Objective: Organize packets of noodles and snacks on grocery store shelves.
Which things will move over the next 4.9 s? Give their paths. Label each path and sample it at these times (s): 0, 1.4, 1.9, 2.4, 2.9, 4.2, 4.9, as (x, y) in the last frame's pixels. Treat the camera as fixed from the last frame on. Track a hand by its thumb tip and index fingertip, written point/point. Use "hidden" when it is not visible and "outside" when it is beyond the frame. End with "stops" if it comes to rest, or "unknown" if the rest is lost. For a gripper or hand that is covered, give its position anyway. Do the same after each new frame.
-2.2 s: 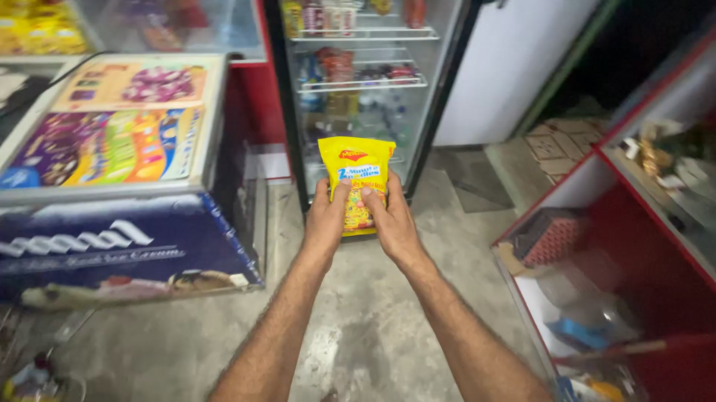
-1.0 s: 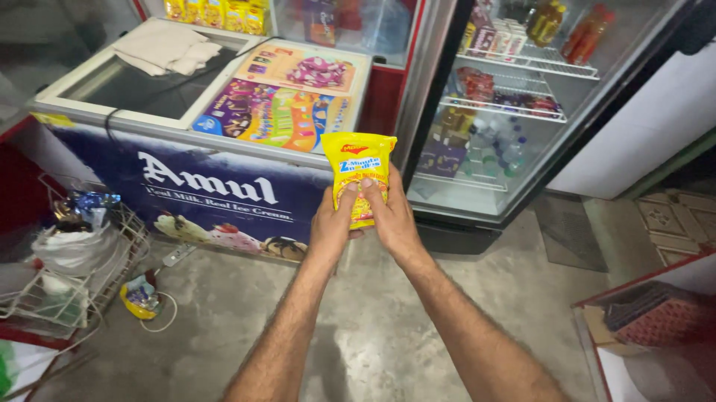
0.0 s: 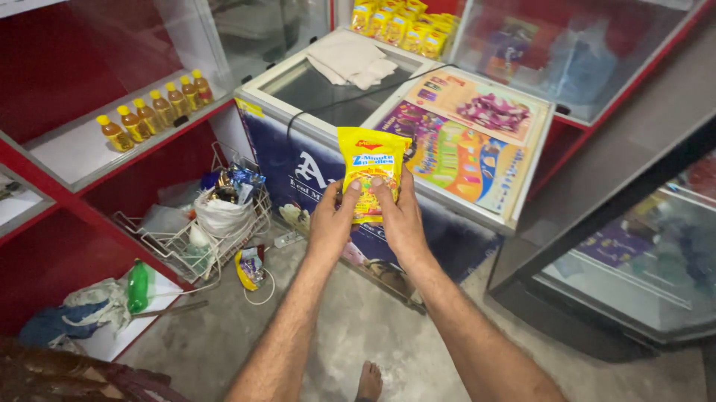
yellow Maggi noodle packet: (371, 172) (316, 50) (327, 37) (343, 26) (346, 14) outside (354, 7)
left hand: (356, 184)/(352, 185) (309, 60)/(306, 69) (321, 46)/(321, 52) (338, 37)/(335, 39) (343, 29)/(340, 22) (344, 13)/(340, 6) (350, 20)/(349, 14)
right hand: (378, 180)/(391, 162) (311, 54)/(333, 49) (325, 43)/(346, 39) (340, 37)/(356, 26) (341, 27)/(359, 17) (341, 7)/outside (351, 19)/(364, 9)

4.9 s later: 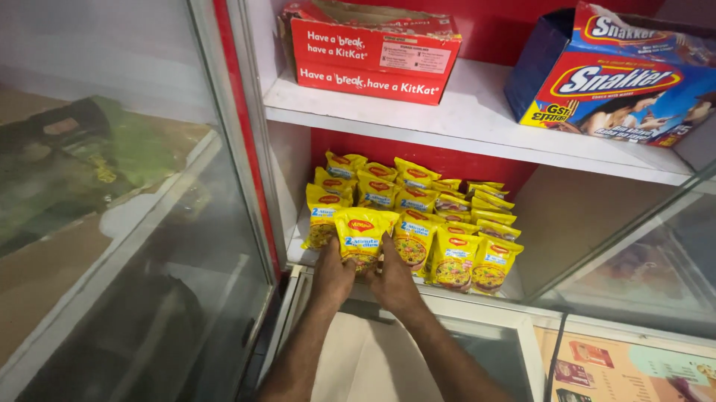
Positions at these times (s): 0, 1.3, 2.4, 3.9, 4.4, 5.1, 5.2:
yellow Maggi noodle packet: (362, 240) (409, 188) (423, 162) stops
left hand: (353, 260)/(343, 238) (396, 204)/(383, 187) (411, 186)/(410, 163) (393, 193)/(396, 167) (404, 279)/(397, 248) outside outside
right hand: (367, 272)/(384, 235) (409, 215)/(433, 183) (414, 193)/(438, 164) (415, 202)/(433, 167) (431, 303)/(452, 251) outside outside

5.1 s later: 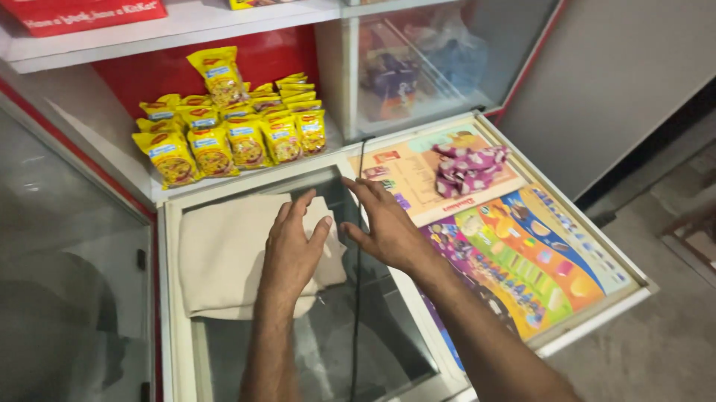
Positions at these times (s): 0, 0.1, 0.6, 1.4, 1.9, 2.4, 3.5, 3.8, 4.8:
left hand: (329, 220)/(312, 192) (345, 228)/(327, 198) (476, 269)/(454, 231) (614, 249)/(598, 213) (601, 233)/(592, 201) (606, 242)/(601, 211) outside outside outside
right hand: (346, 228)/(346, 178) (366, 239)/(369, 186) (494, 287)/(501, 232) (614, 271)/(635, 225) (599, 250)/(628, 207) (599, 256)/(629, 221) outside outside outside

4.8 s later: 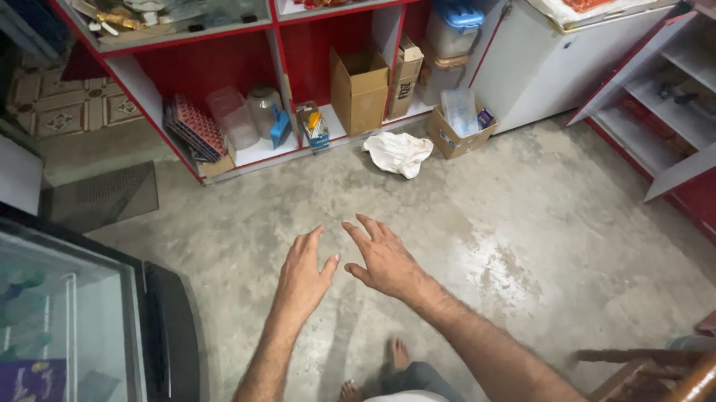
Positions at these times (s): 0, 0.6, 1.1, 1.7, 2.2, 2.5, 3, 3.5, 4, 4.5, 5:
left hand: (336, 257)/(319, 226) (360, 187)/(346, 162) (373, 139)/(360, 118) (333, 78)/(322, 61) (313, 45)/(303, 31) (305, 23)/(293, 5) (304, 3)/outside outside outside outside (286, 1)/(279, 5)
right hand: (349, 271)/(347, 223) (364, 193)/(362, 155) (381, 141)/(375, 105) (338, 76)/(333, 43) (320, 41)/(313, 9) (311, 19)/outside (311, 3)/outside outside outside outside outside

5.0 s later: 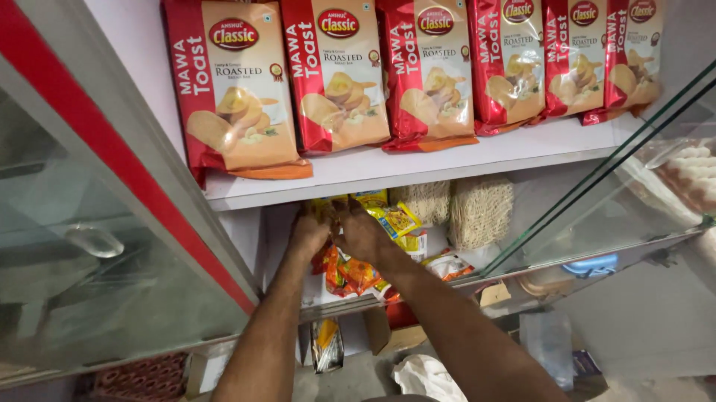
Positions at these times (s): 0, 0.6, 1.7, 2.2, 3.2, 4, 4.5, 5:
yellow Maggi noodle packet: (327, 205) (324, 217) (352, 202) (358, 207) (399, 299) (353, 366) outside outside
left hand: (329, 214)/(318, 207) (325, 221)/(311, 206) (338, 182)/(326, 176) (347, 188)/(344, 188) (374, 267)/(372, 262) (316, 335)/(318, 319) outside/(271, 390) outside
right hand: (335, 232)/(330, 206) (323, 237)/(320, 204) (348, 195)/(369, 183) (365, 200)/(369, 187) (407, 258)/(393, 254) (359, 324)/(349, 330) (326, 384)/(314, 390) outside

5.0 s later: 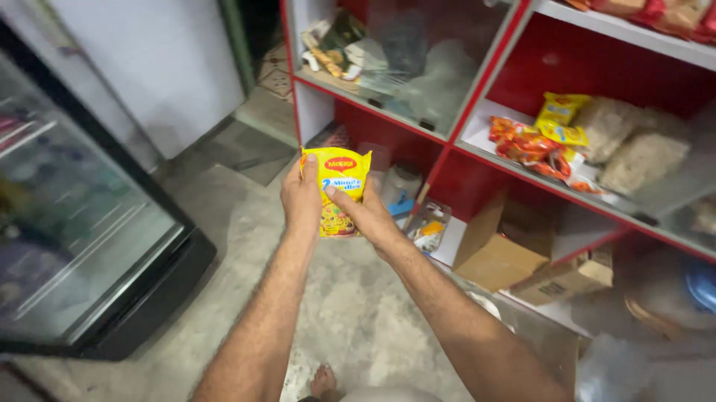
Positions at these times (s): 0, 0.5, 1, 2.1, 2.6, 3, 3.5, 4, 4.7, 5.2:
yellow Maggi noodle packet: (339, 191) (287, 265) outside outside hidden hidden hidden hidden hidden hidden
left hand: (309, 156)/(318, 157) (269, 262)/(258, 249) outside unknown
right hand: (332, 189)/(342, 180) (288, 261)/(289, 247) outside outside unknown

